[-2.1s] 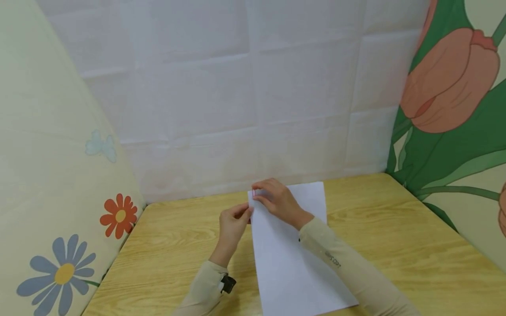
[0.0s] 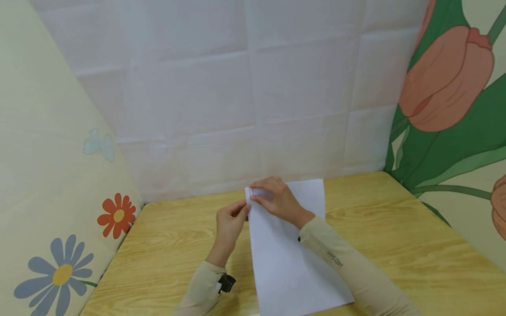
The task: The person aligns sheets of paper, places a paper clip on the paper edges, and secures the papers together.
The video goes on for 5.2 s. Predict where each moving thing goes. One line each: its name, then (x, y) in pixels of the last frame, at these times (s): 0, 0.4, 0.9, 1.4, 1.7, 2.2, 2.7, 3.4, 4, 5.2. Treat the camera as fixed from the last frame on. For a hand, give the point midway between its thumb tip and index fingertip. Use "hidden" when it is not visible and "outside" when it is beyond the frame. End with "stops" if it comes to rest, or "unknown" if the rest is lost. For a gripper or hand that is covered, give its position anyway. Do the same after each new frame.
stack of white paper sheets: (292, 245) (292, 245) (288, 243) (284, 241) (281, 238) (274, 237) (272, 237) (269, 236) (268, 229) (263, 213)
pink paper clip: (251, 192) (251, 192) (246, 191) (243, 191) (238, 191) (231, 190) (228, 189) (225, 188) (223, 182) (224, 169)
left hand: (252, 204) (252, 205) (247, 204) (244, 203) (240, 202) (232, 202) (228, 201) (229, 206) (229, 220) (228, 212)
right hand: (253, 194) (252, 194) (271, 181) (323, 174) (317, 191) (302, 215) (299, 217) (297, 216) (295, 210) (293, 197)

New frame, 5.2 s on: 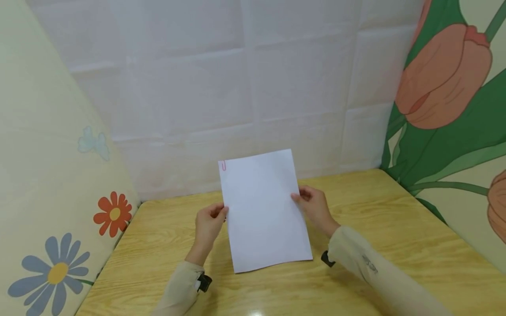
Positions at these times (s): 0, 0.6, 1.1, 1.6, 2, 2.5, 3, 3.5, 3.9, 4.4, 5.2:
stack of white paper sheets: (264, 210) (264, 210) (266, 212) (267, 215) (265, 217) (266, 220) (266, 224) stops
pink paper clip: (224, 166) (227, 166) (229, 171) (230, 174) (231, 177) (233, 182) (236, 188) (235, 194) stops
left hand: (228, 208) (230, 207) (232, 208) (233, 211) (233, 214) (237, 217) (242, 222) (242, 227) (244, 230) stops
right hand: (294, 194) (294, 192) (294, 195) (294, 198) (293, 200) (291, 201) (291, 207) (289, 213) stops

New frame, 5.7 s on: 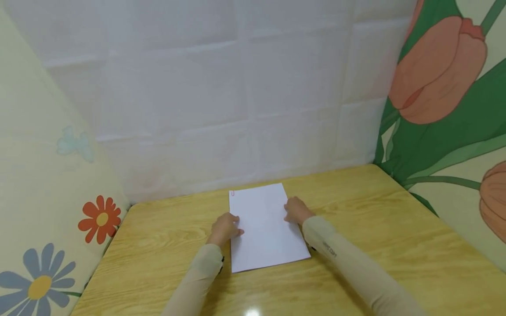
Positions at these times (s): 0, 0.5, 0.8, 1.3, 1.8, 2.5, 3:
left hand: (242, 228) (242, 228) (242, 228) (238, 224) (237, 212) (250, 202) (253, 204)
right hand: (289, 214) (288, 215) (290, 218) (296, 216) (291, 204) (273, 197) (272, 204)

